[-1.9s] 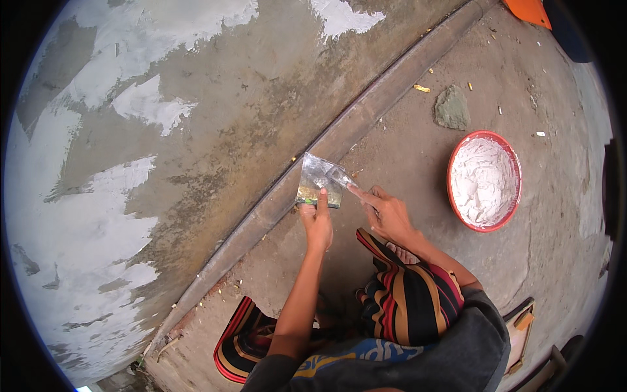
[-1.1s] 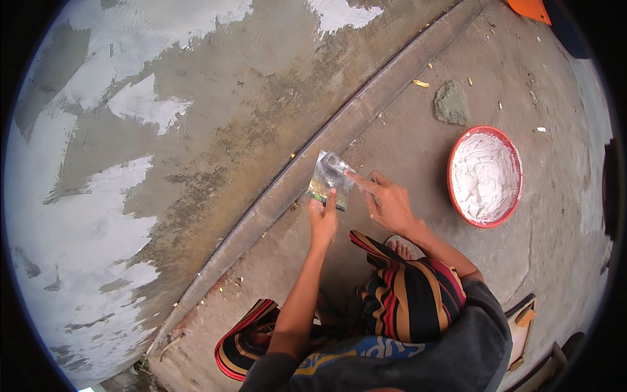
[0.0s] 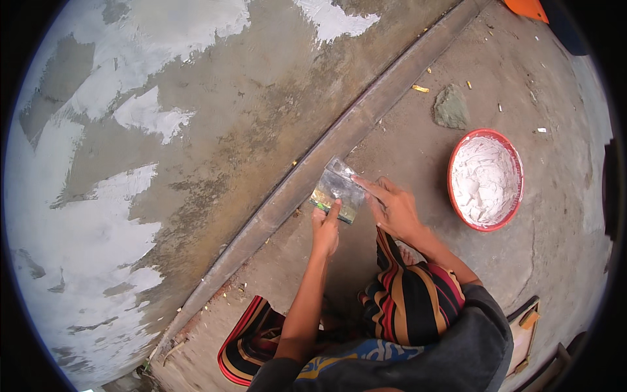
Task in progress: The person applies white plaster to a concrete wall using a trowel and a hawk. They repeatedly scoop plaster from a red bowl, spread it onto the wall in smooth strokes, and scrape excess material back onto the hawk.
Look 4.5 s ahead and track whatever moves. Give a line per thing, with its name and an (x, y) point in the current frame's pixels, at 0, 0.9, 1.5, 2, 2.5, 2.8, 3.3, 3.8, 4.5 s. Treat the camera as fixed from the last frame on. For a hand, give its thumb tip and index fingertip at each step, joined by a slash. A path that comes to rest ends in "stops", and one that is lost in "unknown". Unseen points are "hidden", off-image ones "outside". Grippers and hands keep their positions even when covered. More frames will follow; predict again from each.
wide rectangular metal scraper (hawk): (338, 193) (326, 194) (313, 192) (316, 192) (319, 191) (319, 192) (320, 191) (317, 193) (321, 201)
narrow putty knife with yellow handle: (354, 178) (374, 173) (364, 207) (363, 198) (363, 195) (365, 194) (368, 193) (368, 197) (364, 202)
left hand: (339, 199)/(341, 195) (337, 195)/(328, 187) (324, 193)/(319, 188) (324, 193)/(319, 188) (328, 192)/(322, 189) (327, 192)/(320, 189) (330, 191)/(323, 188) (328, 194)/(323, 191) (339, 211)/(332, 201)
right hand: (367, 195)/(359, 174) (376, 185)/(374, 190) (376, 202)/(372, 215) (375, 198)/(368, 210) (375, 195)/(370, 209) (376, 196)/(369, 208) (381, 195)/(376, 208) (379, 196)/(372, 208) (376, 199)/(368, 207)

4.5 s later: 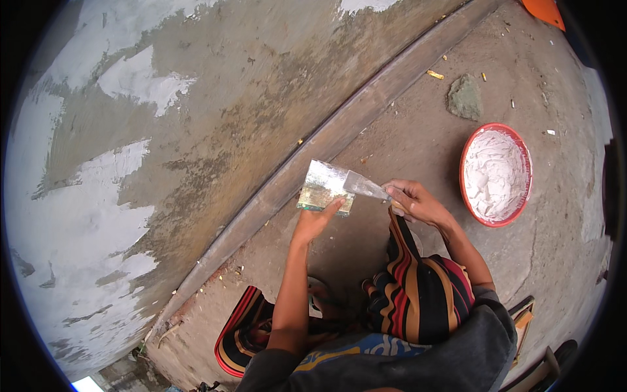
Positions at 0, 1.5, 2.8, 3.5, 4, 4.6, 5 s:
wide rectangular metal scraper (hawk): (327, 188) (345, 200) (338, 200) (339, 205) (340, 201) (335, 195) (322, 185)
left hand: (347, 200)/(338, 188) (357, 209)/(349, 196) (348, 216)/(340, 199) (353, 220)/(345, 199) (352, 215)/(344, 196) (350, 207)/(340, 193) (306, 183)/(323, 180)

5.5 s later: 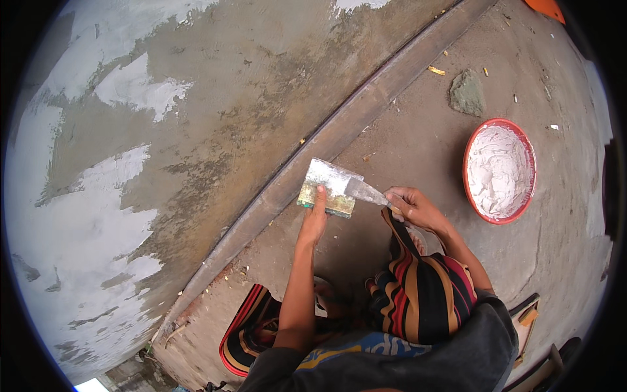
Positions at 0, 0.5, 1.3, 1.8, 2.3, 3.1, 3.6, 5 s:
wide rectangular metal scraper (hawk): (329, 188) (320, 173) (373, 169) (319, 150) (394, 143) (367, 160) hidden (300, 156)
narrow putty knife with yellow handle: (375, 197) (397, 156) (406, 187) (420, 167) (428, 134) (349, 160) hidden (251, 95)
left hand: (319, 184)/(324, 186) (330, 177)/(299, 157) (349, 162)/(369, 155) (312, 150)/(321, 146) (380, 144)/(373, 118) (297, 123)/(316, 105) (301, 161)/(322, 148) (269, 178)/(277, 133)
right hand: (385, 191)/(382, 204) (411, 173)/(415, 148) (404, 174)/(394, 173) (427, 178)/(422, 183) (443, 147)/(443, 111) (123, 347)/(108, 332) (113, 338)/(109, 331) (345, 102)/(288, 50)

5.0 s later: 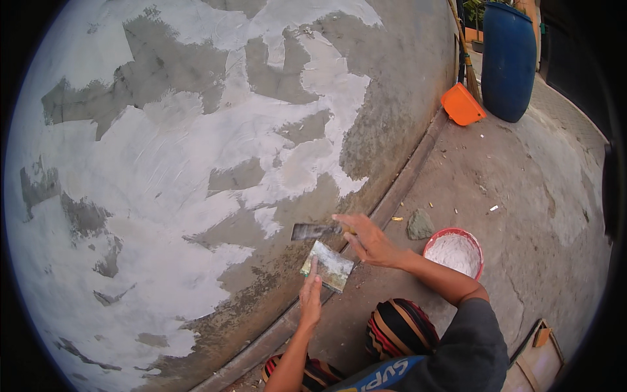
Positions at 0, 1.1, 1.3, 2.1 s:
wide rectangular metal scraper (hawk): (328, 266) (330, 278) stops
narrow putty knife with yellow handle: (321, 231) (328, 42) (328, 42) (352, 46)
left hand: (316, 273)/(315, 258) (330, 281)/(322, 267) (331, 281)/(324, 267) (335, 284)/(330, 270)
right hand: (350, 234)/(336, 217) (355, 65)/(336, 44) (357, 67)/(336, 46) (363, 79)/(354, 51)

